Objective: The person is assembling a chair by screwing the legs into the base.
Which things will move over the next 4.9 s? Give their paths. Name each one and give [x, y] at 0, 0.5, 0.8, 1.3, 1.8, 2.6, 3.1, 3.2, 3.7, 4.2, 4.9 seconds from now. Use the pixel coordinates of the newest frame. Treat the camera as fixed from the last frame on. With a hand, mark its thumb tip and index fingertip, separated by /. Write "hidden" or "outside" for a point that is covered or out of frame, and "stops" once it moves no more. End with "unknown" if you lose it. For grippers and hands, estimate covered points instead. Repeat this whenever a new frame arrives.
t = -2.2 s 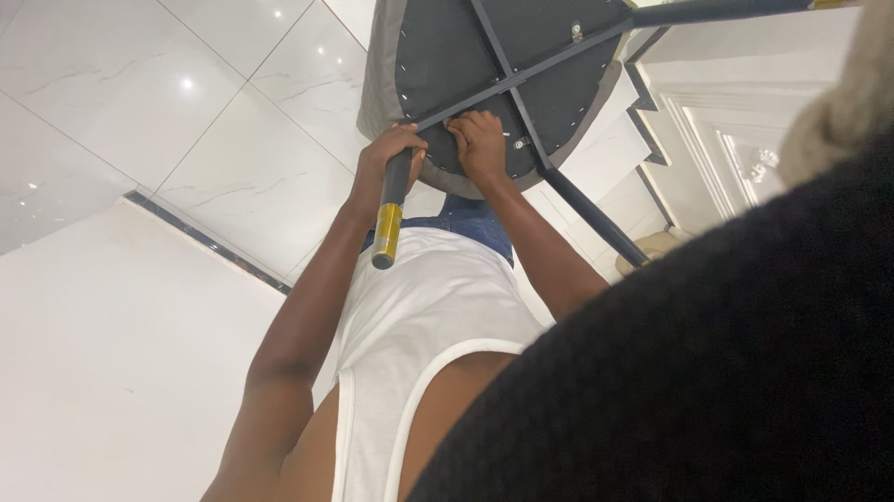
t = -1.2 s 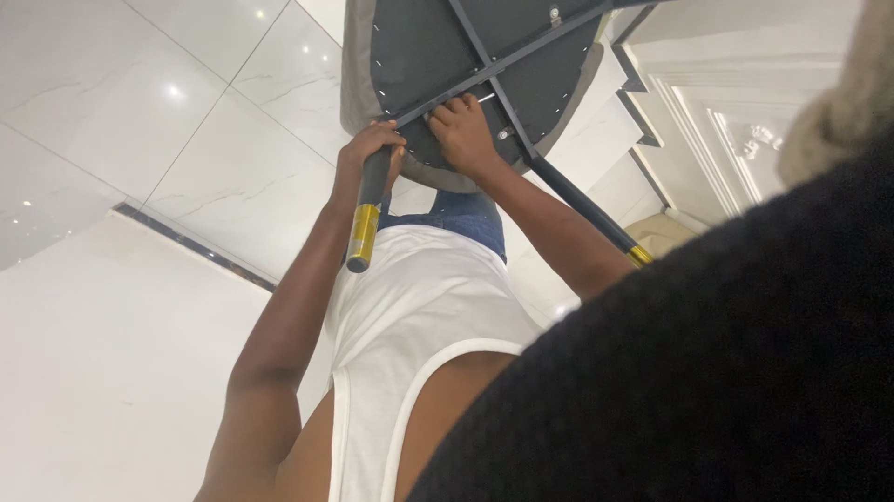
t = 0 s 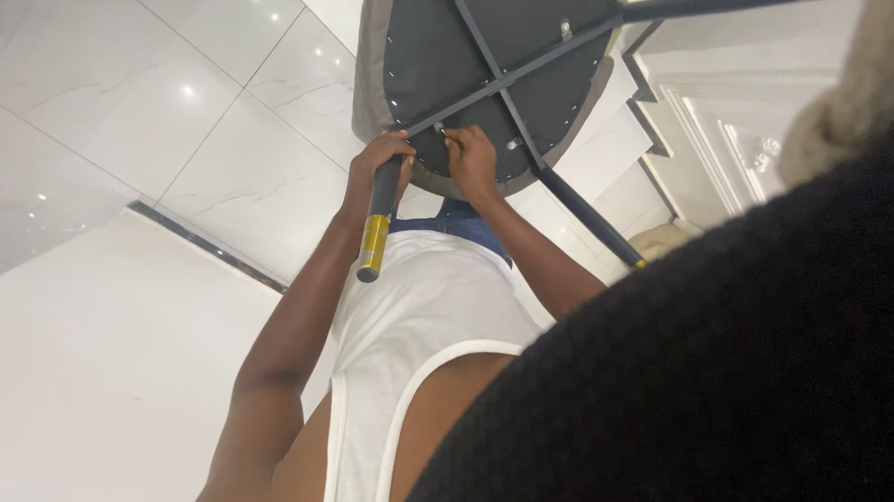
grey upholstered chair with black and gold legs: [500, 82] [501, 77] [503, 84] [502, 83] [495, 83] [494, 75] [490, 77] [489, 78] [481, 82] [475, 87] [474, 90]
silver Allen key: [450, 138] [447, 140] [438, 154] [426, 148] [419, 153] [462, 138] [453, 122] [448, 122] [459, 110] [445, 117] [432, 133]
left hand: [410, 158]/[412, 150] [409, 157]/[411, 153] [408, 159]/[411, 156] [408, 158]/[407, 154] [404, 154]/[406, 150] [406, 147]/[407, 143] [403, 148]/[404, 142] [404, 148]/[403, 142] [399, 154]/[398, 148] [395, 162]/[394, 154] [389, 161]/[390, 155]
right hand: [447, 137]/[449, 133] [446, 140]/[455, 149] [436, 145]/[441, 158] [426, 139]/[421, 147] [425, 142]/[426, 139] [458, 132]/[455, 127] [444, 119]/[448, 115] [438, 118]/[442, 114] [434, 126]/[430, 124] [433, 128]/[428, 126] [425, 130]/[427, 131]

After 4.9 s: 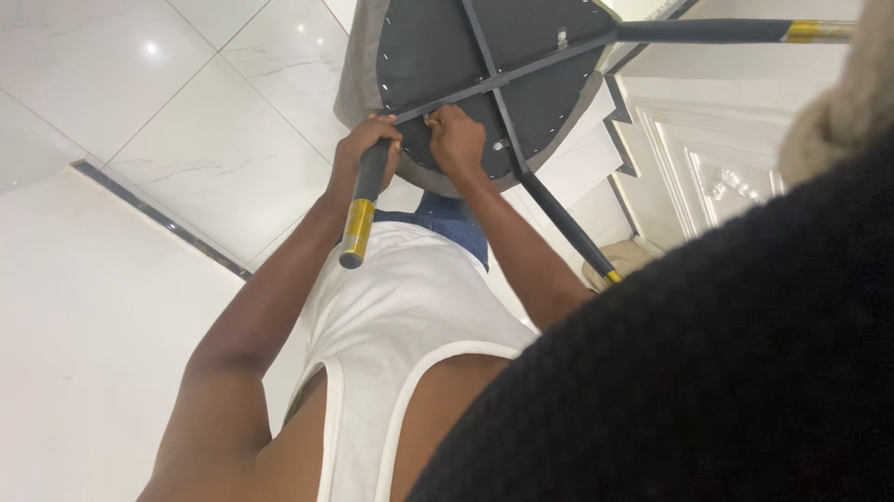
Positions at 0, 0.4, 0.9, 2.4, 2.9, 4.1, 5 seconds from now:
silver Allen key: [437, 123] [437, 125] [439, 136] [428, 135] [457, 132] [496, 145] [466, 159]
right hand: [431, 119]/[433, 120] [429, 118]/[432, 123] [439, 135]/[439, 134] [438, 136]/[433, 127] [461, 136]/[460, 123] [498, 137]/[498, 139] [497, 142]/[490, 144]

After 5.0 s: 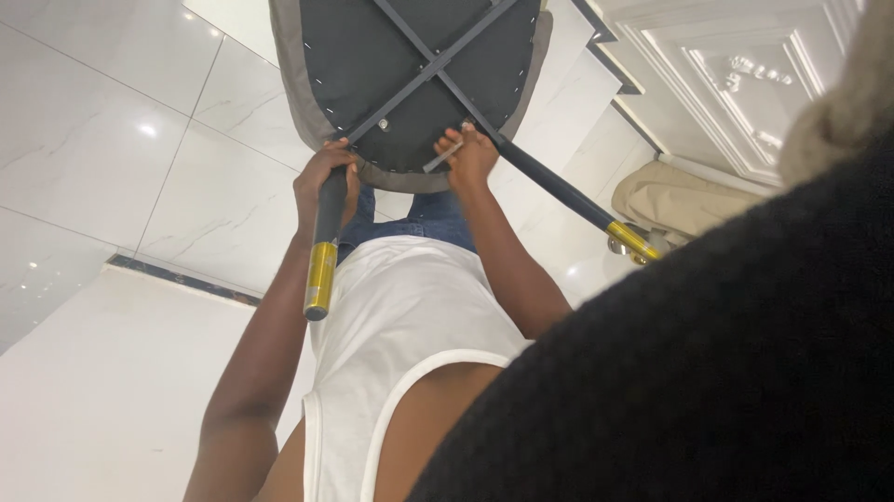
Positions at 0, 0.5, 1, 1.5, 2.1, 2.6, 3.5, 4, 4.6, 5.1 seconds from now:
silver Allen key: [446, 153] [474, 133] [471, 132] [467, 129] [435, 110] [441, 108] [467, 133] [465, 132] [461, 130] [424, 111]
right hand: [470, 126]/[465, 130] [470, 131]/[471, 128] [469, 128]/[469, 127] [464, 127]/[465, 127] [464, 117]/[456, 114] [466, 124]/[456, 119] [463, 129]/[466, 128] [464, 131]/[464, 128] [459, 126]/[460, 131] [456, 113]/[449, 113]

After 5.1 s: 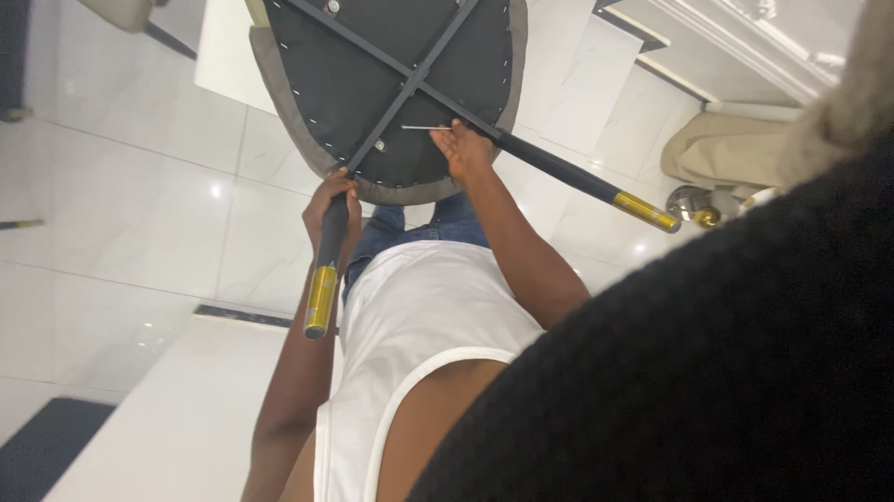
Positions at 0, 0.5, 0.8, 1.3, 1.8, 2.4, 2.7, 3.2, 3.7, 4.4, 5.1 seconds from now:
silver Allen key: [429, 128] [430, 135] [432, 120] [429, 127] [466, 179] [463, 142] [465, 144] [465, 144] [462, 141] stops
right hand: [459, 124]/[453, 125] [445, 134]/[460, 139] [446, 131]/[457, 137] [448, 133]/[446, 127] [469, 158]/[469, 149] [462, 138]/[465, 137] [465, 139]/[466, 136] [465, 141]/[464, 137] [462, 138]/[464, 137] stops

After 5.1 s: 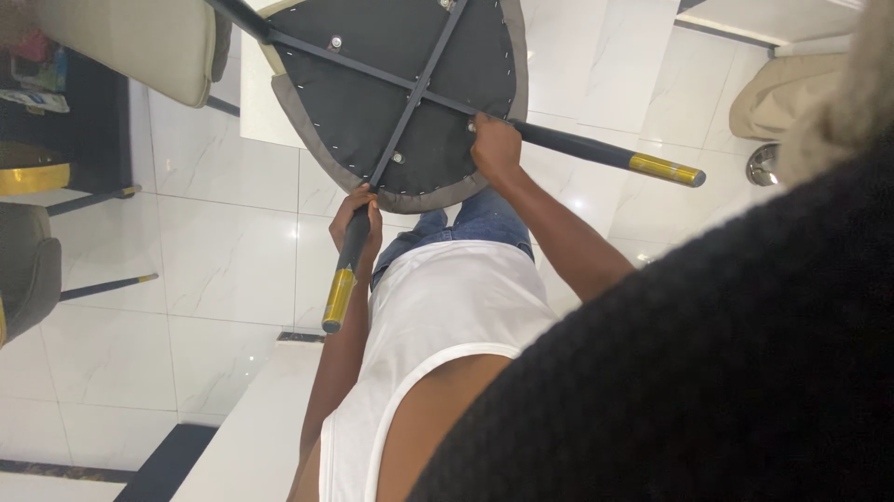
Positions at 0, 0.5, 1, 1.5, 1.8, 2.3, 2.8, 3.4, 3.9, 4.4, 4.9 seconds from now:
silver Allen key: [475, 128] [476, 132] [481, 131] [484, 135] [480, 134] [466, 163] [440, 138] [443, 120] [439, 125] [484, 142] [478, 137]
right hand: [482, 133]/[476, 123] [478, 145]/[476, 136] [480, 130]/[485, 133] [484, 135]/[484, 134] [479, 132]/[483, 135] [472, 128]/[470, 139] [465, 126]/[457, 128] [463, 122]/[456, 120] [459, 121]/[454, 123] [492, 150]/[485, 132] [476, 134]/[478, 130]

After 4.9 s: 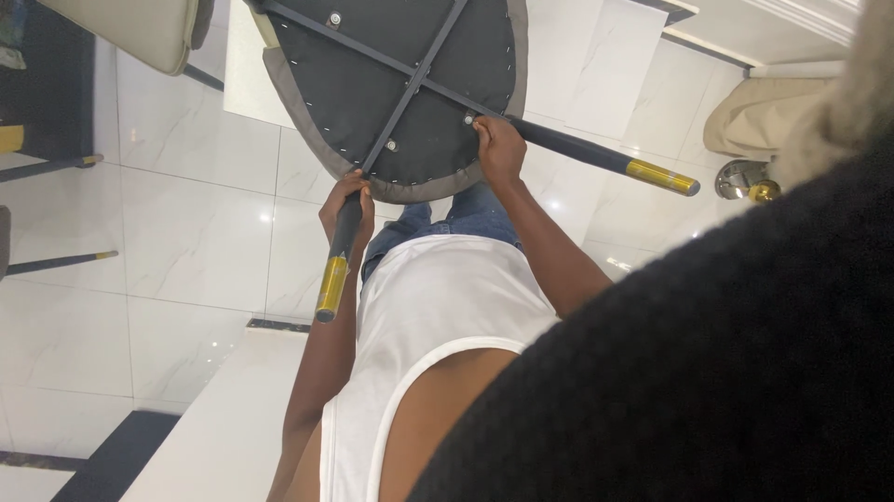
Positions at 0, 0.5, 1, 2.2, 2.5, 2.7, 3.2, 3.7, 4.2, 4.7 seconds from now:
grey upholstered chair with black and gold legs: [418, 78] [420, 78] [420, 77] [411, 90] [416, 94] [420, 98] [413, 80] [416, 91] [409, 102] [419, 96]
silver Allen key: [478, 128] [474, 126] [472, 119] [419, 146] [414, 128] [417, 133] [407, 115] [424, 126] [426, 139] [448, 139]
left hand: [367, 187]/[366, 186] [368, 186]/[366, 185] [369, 187]/[367, 186] [361, 207]/[360, 204] [359, 208]/[358, 205] [363, 209]/[362, 206] [365, 198]/[364, 196] [365, 203]/[363, 202] [359, 212]/[357, 211] [367, 203]/[364, 200]
right hand: [476, 125]/[477, 122] [474, 122]/[475, 117] [472, 117]/[476, 121] [425, 140]/[412, 139] [424, 128]/[418, 122] [429, 134]/[423, 128] [419, 114]/[416, 109] [437, 122]/[425, 121] [440, 133]/[426, 127] [435, 152]/[426, 137]

